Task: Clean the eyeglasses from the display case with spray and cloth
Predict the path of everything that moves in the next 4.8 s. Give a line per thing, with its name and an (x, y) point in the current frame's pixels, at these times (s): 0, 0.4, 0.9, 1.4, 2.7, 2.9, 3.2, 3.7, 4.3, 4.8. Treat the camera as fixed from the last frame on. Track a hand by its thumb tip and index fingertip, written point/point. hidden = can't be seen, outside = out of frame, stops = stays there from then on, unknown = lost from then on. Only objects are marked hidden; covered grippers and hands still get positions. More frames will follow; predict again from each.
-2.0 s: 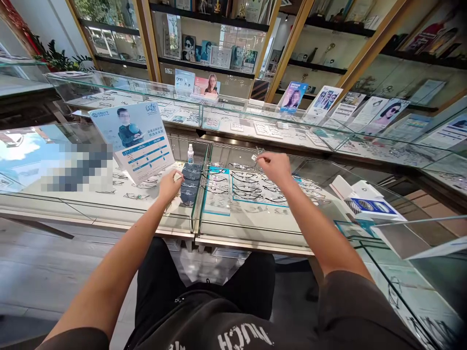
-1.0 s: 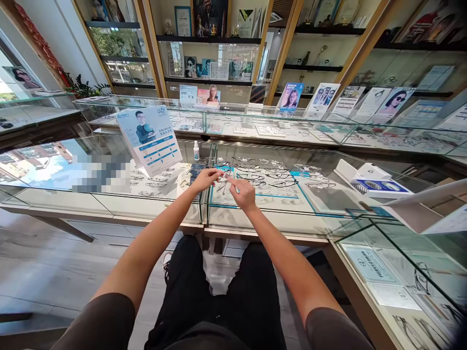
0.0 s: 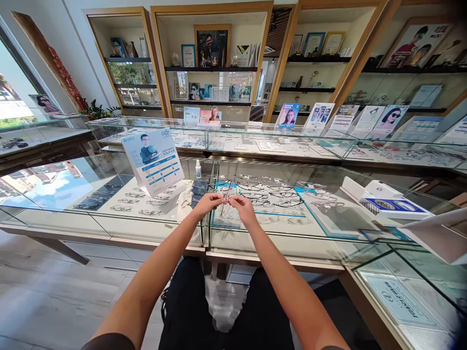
thin metal-rimmed eyeglasses: (225, 201) (226, 201) (226, 203) (228, 202) (236, 198) (236, 197) (245, 203) (230, 244) (235, 241) (242, 239)
small spray bottle: (198, 170) (198, 170) (198, 170) (198, 170) (195, 168) (192, 166) (194, 184) (210, 216) (215, 236) (172, 199)
left hand: (227, 201)/(223, 203) (217, 197)/(213, 199) (226, 201)/(224, 204) (225, 197)/(221, 200) (202, 166)/(198, 166) (198, 160)/(201, 169) (190, 166)/(196, 191) (223, 204)/(212, 222) (231, 228)/(211, 236) (180, 194)/(181, 198)
right hand: (229, 199)/(229, 202) (239, 200)/(242, 206) (235, 199)/(236, 202) (240, 198)/(240, 197) (242, 197)/(242, 197) (245, 194)/(245, 193) (254, 197)/(255, 196) (232, 233)/(231, 235) (242, 228)/(239, 228) (249, 227)/(247, 227)

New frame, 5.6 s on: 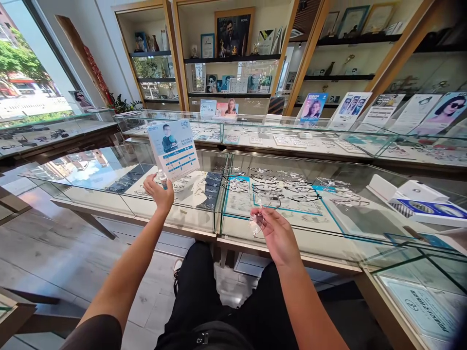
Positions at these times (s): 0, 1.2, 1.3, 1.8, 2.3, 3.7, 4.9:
thin metal-rimmed eyeglasses: (257, 221) (258, 221) (256, 219) (249, 217) (249, 215) (247, 219) (250, 233)
beige cleaning cloth: (198, 189) (205, 196) (210, 199) (235, 225) (241, 230) (241, 231) (243, 239)
left hand: (168, 181)/(156, 174) (213, 179)/(211, 178) (218, 179)/(215, 182) (238, 202)/(239, 207) (240, 207)/(237, 213) (245, 221)/(241, 223) (255, 238)/(256, 240)
right hand: (262, 210)/(260, 211) (265, 211)/(261, 212) (261, 210)/(259, 211) (257, 208)/(255, 209) (255, 208)/(254, 211) (248, 211)/(248, 215) (252, 220)/(252, 224)

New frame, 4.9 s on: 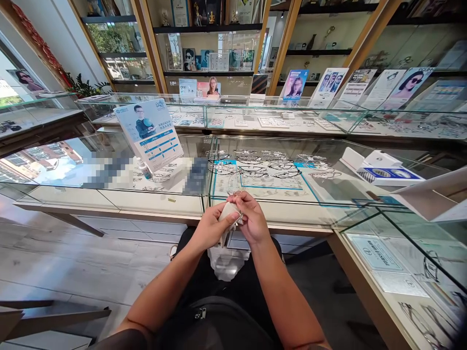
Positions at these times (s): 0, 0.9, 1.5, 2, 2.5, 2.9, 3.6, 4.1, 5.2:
thin metal-rimmed eyeglasses: (236, 211) (235, 214) (237, 213) (233, 211) (227, 214) (229, 214) (226, 215) (222, 217) (225, 214)
beige cleaning cloth: (228, 217) (229, 219) (230, 221) (227, 224) (217, 223) (222, 213) (215, 218) (216, 218) (218, 213)
left hand: (241, 214)/(243, 216) (239, 219)/(241, 216) (242, 220)/(244, 219) (221, 200)/(225, 216) (220, 192)/(231, 203) (232, 207)/(230, 207) (227, 213)/(222, 215) (226, 218)/(220, 213) (231, 218)/(226, 211)
right hand: (237, 198)/(238, 203) (235, 202)/(233, 205) (239, 202)/(239, 207) (241, 205)/(241, 210) (228, 219)/(229, 226) (231, 216)/(231, 222) (231, 220)/(232, 227) (229, 220)/(229, 227) (228, 217)/(228, 226)

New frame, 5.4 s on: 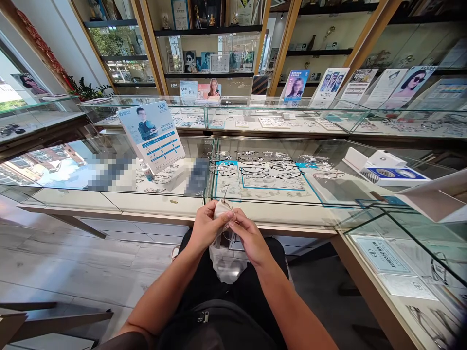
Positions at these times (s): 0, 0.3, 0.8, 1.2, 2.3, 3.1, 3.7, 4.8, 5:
thin metal-rimmed eyeglasses: (227, 217) (228, 219) (227, 225) (228, 214) (234, 233) (236, 209) (237, 206) (237, 202) (237, 200)
beige cleaning cloth: (221, 214) (220, 226) (220, 219) (212, 216) (214, 224) (202, 213) (203, 211) (202, 204) (201, 204)
left hand: (233, 212)/(226, 215) (226, 202)/(223, 218) (230, 210)/(222, 221) (207, 198)/(213, 206) (236, 237)/(225, 215) (226, 212)/(212, 196) (229, 207)/(215, 188) (226, 204)/(213, 182) (227, 204)/(214, 184)
right hand: (229, 219)/(229, 228) (231, 223)/(231, 234) (226, 225)/(227, 236) (242, 217)/(242, 228) (244, 230)/(247, 243) (256, 227)/(263, 210) (253, 212)/(261, 194) (251, 213)/(260, 197) (254, 210)/(260, 193)

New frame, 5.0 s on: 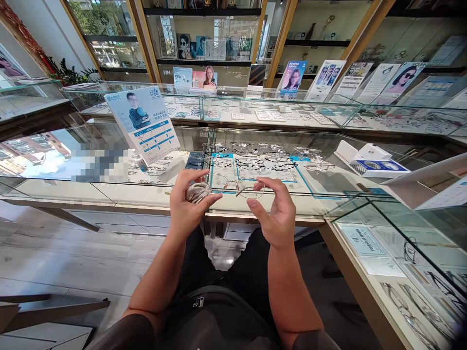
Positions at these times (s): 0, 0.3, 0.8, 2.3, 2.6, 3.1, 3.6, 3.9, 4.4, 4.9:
beige cleaning cloth: (197, 193) (201, 196) (203, 193) (205, 197) (205, 196) (207, 198) (205, 203) stops
left hand: (223, 192)/(210, 172) (229, 192)/(212, 173) (229, 189)/(208, 166) (224, 186)/(204, 175) (223, 186)/(206, 173) (225, 186)/(202, 172) (226, 196)/(202, 181) (226, 194)/(206, 181) (226, 194)/(208, 180) (225, 195)/(205, 182)
right hand: (249, 197)/(255, 181) (252, 192)/(258, 176) (253, 193)/(264, 176) (249, 191)/(261, 176) (248, 193)/(262, 177) (246, 191)/(260, 173) (264, 193)/(258, 188) (265, 191)/(259, 190) (266, 190)/(261, 186) (259, 191)/(258, 190)

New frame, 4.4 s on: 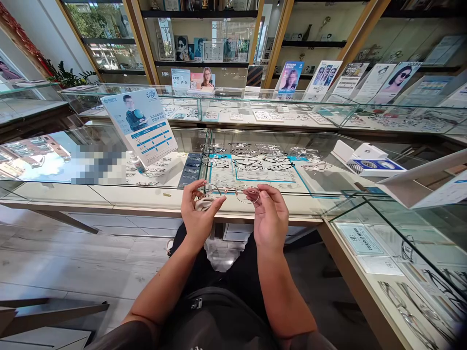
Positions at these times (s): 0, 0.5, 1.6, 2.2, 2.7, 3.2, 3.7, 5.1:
thin metal-rimmed eyeglasses: (231, 193) (231, 194) (229, 217) (236, 177) (261, 136) (262, 145) (267, 145) (267, 145)
beige cleaning cloth: (204, 203) (204, 206) (214, 238) (204, 211) (181, 186) (182, 186) (179, 182) (175, 180)
left hand: (223, 195)/(205, 182) (222, 196)/(202, 183) (231, 210)/(236, 210) (216, 180)/(220, 188) (185, 167)/(182, 172) (184, 165)/(181, 172) (184, 164)/(182, 165) (296, 279)/(274, 258)
right hand: (262, 191)/(257, 187) (255, 192)/(254, 191) (232, 224)/(231, 222) (243, 178)/(241, 183) (267, 136)/(266, 138) (267, 143)/(266, 145) (243, 156)/(244, 158) unknown

